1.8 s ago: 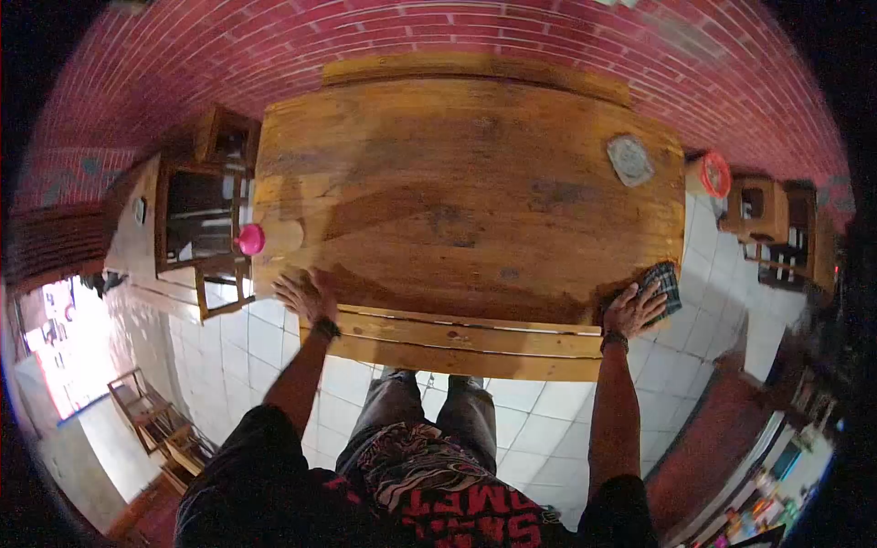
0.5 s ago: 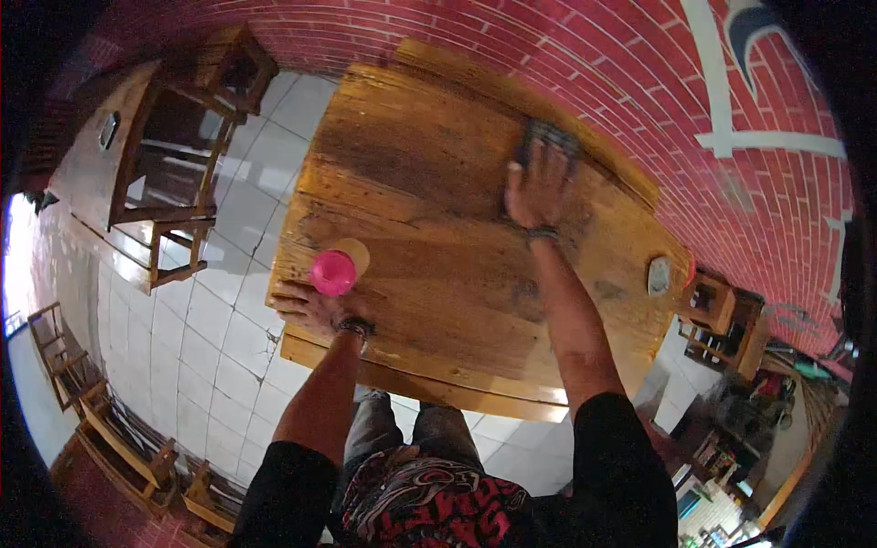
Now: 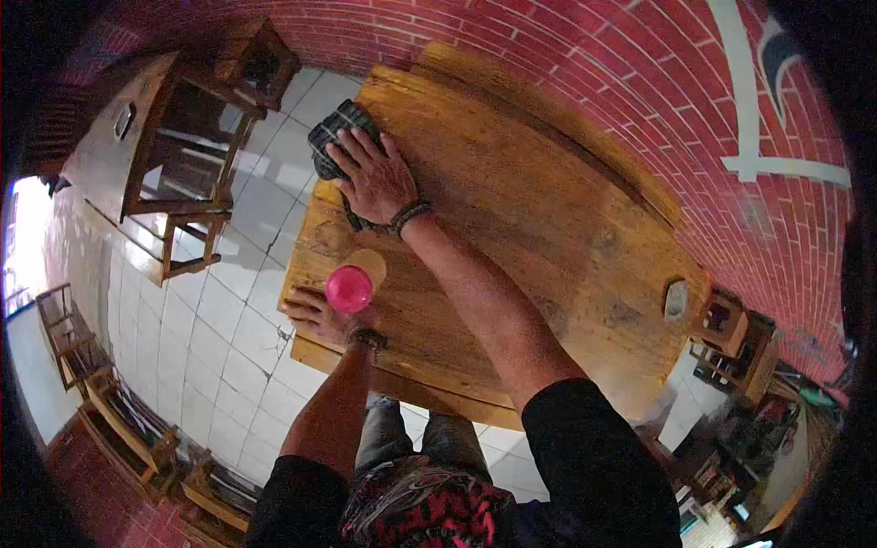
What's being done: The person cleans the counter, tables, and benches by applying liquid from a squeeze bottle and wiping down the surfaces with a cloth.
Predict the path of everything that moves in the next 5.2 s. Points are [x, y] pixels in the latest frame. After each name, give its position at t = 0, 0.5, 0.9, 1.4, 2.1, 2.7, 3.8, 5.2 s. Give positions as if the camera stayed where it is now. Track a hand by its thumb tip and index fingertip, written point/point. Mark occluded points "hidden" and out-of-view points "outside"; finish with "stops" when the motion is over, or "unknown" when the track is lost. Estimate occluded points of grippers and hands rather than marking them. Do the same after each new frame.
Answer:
dark plaid cloth: [344, 144] [614, 283] [586, 266] [373, 161] [599, 373] [452, 266] [627, 377] [631, 230]
left hand: [351, 297]/[293, 292] [338, 289]/[292, 290] [351, 297]/[290, 286] [346, 289]/[304, 280] [327, 279]/[286, 284] [330, 279]/[289, 282] [344, 274]/[330, 255] [333, 286]/[310, 287]
right hand: [340, 175]/[339, 137] [587, 296]/[614, 280] [558, 282]/[582, 258] [371, 202]/[367, 165] [577, 370]/[602, 359] [438, 297]/[446, 262] [600, 360]/[624, 357] [598, 226]/[623, 213]

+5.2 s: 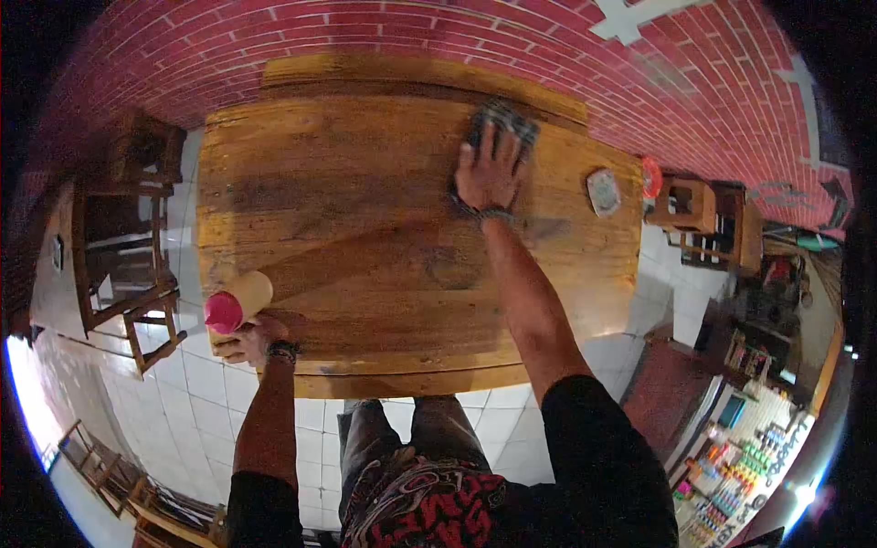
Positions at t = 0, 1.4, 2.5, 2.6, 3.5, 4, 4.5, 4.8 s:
dark plaid cloth: [500, 138] [519, 253] [514, 251] [511, 253] [199, 292] [310, 270] [248, 306] [467, 266]
squeeze bottle with pink cap: [240, 301] [304, 244] [452, 162] stops
left hand: [257, 317]/[240, 325] [332, 250]/[303, 224] [208, 308]/[200, 310] [215, 306]/[213, 313] [200, 318]/[208, 315] stops
right hand: [459, 151]/[486, 126] [487, 265]/[513, 238] [485, 265]/[512, 237] [482, 266]/[511, 241] [217, 315]/[194, 293] [302, 311]/[307, 273] [265, 337]/[244, 312] [437, 279]/[462, 254]

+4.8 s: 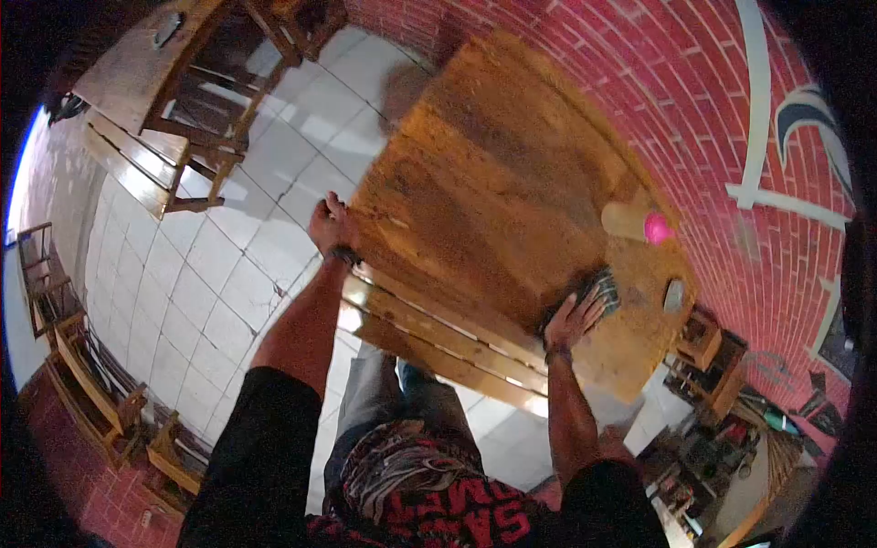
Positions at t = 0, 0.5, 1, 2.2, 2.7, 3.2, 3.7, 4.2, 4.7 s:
dark plaid cloth: [593, 296] [461, 225] [563, 371] [510, 355] [324, 274] [494, 346] [522, 346] [466, 341] [577, 395]
left hand: [328, 191]/[339, 203] [325, 186]/[327, 193] [394, 207]/[383, 170] [407, 210]/[407, 176] [397, 215]/[417, 187] [409, 213]/[411, 174] [414, 217]/[423, 177] [539, 357]/[583, 344] [535, 353]/[581, 337]
right hand: [568, 294]/[592, 285] [445, 263]/[453, 233] [552, 375]/[568, 365] [490, 345]/[510, 343] [306, 285]/[308, 264] [460, 331]/[480, 327] [500, 353]/[518, 346] [453, 356]/[463, 342] [574, 389]/[584, 391]

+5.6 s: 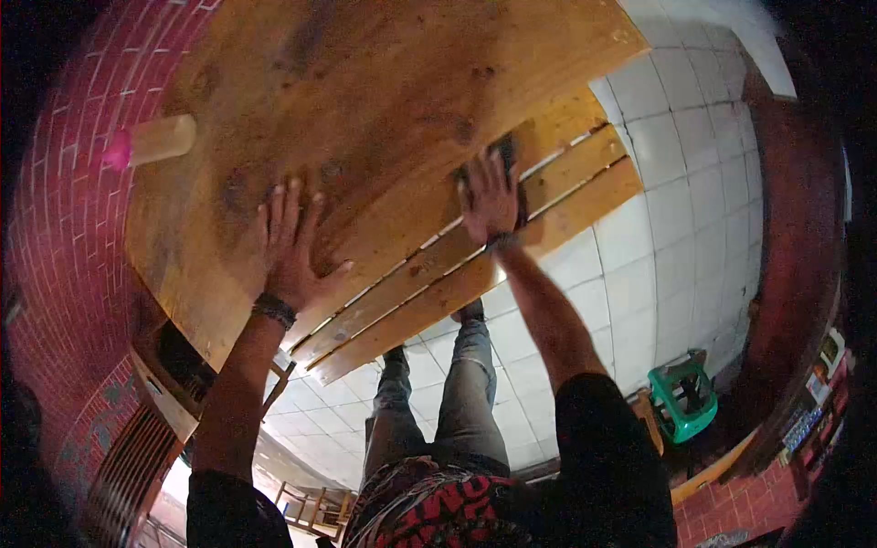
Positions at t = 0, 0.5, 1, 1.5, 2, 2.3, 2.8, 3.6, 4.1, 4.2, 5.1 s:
dark plaid cloth: [491, 170] [457, 320] [514, 387] [410, 422] outside outside outside [310, 531] [286, 528] [286, 525] [309, 541]
squeeze bottle with pink cap: [152, 141] [152, 141] [154, 138] [270, 315] outside outside [321, 545] [291, 530] [277, 530] [278, 528] [301, 543]
right hand: [463, 186]/[472, 156] [461, 334]/[462, 322] [517, 384]/[518, 376] [398, 432]/[427, 401] outside outside [340, 546]/[323, 532] [304, 531]/[292, 522] [286, 531]/[279, 523] [286, 528]/[280, 521] [307, 543]/[301, 537]

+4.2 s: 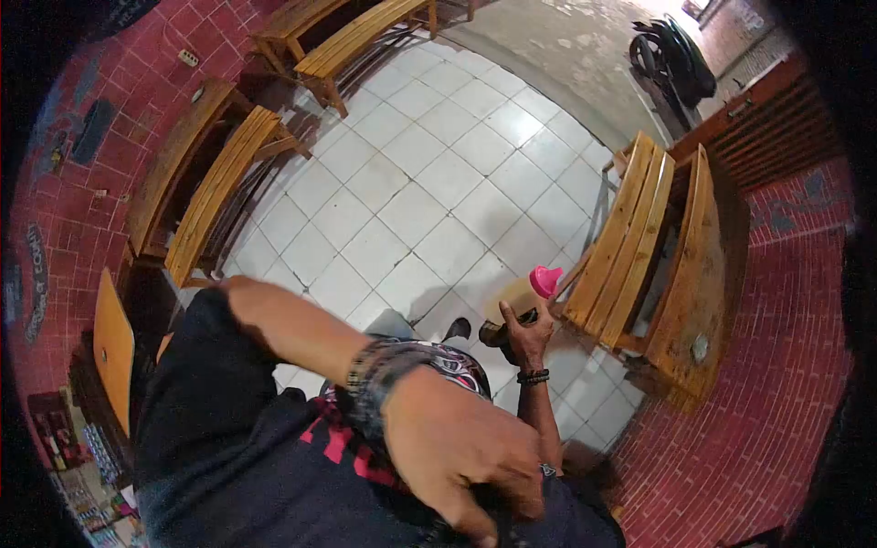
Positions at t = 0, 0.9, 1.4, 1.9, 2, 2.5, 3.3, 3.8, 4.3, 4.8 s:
dark plaid cloth: [500, 336] [458, 160] [489, 72] [465, 25] [455, 15] outside outside outside outside [400, 8]
squeeze bottle with pink cap: [522, 296] [473, 124] [494, 45] [460, 6] outside outside outside outside outside outside
left hand: outside/[475, 514] [339, 25]/[379, 34] outside outside outside outside outside outside outside outside
right hand: [504, 304]/[521, 295] [460, 134]/[477, 132] [483, 55]/[493, 56] [453, 15]/[462, 14] [443, 6]/[452, 4] outside outside outside outside [378, 10]/[378, 13]

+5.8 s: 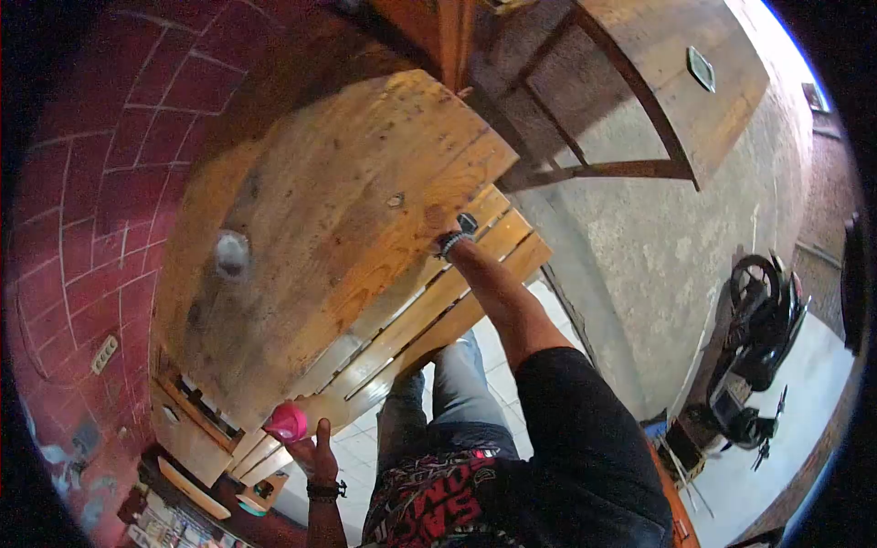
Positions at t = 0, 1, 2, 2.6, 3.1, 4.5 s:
dark plaid cloth: [463, 225] [437, 335] [380, 366] [319, 278] [315, 210] [212, 242]
squeeze bottle with pink cap: [304, 418] [283, 251] [210, 390] [224, 371] stops
left hand: [319, 422]/[282, 407] [295, 207]/[311, 223] [226, 372]/[217, 369] [245, 359]/[227, 359] [256, 279]/[211, 290] [264, 298]/[240, 286]
right hand: [411, 229]/[414, 221] [445, 344]/[444, 339] [397, 367]/[394, 365] [333, 319]/[321, 269] [314, 231]/[301, 195] [224, 260]/[204, 247]

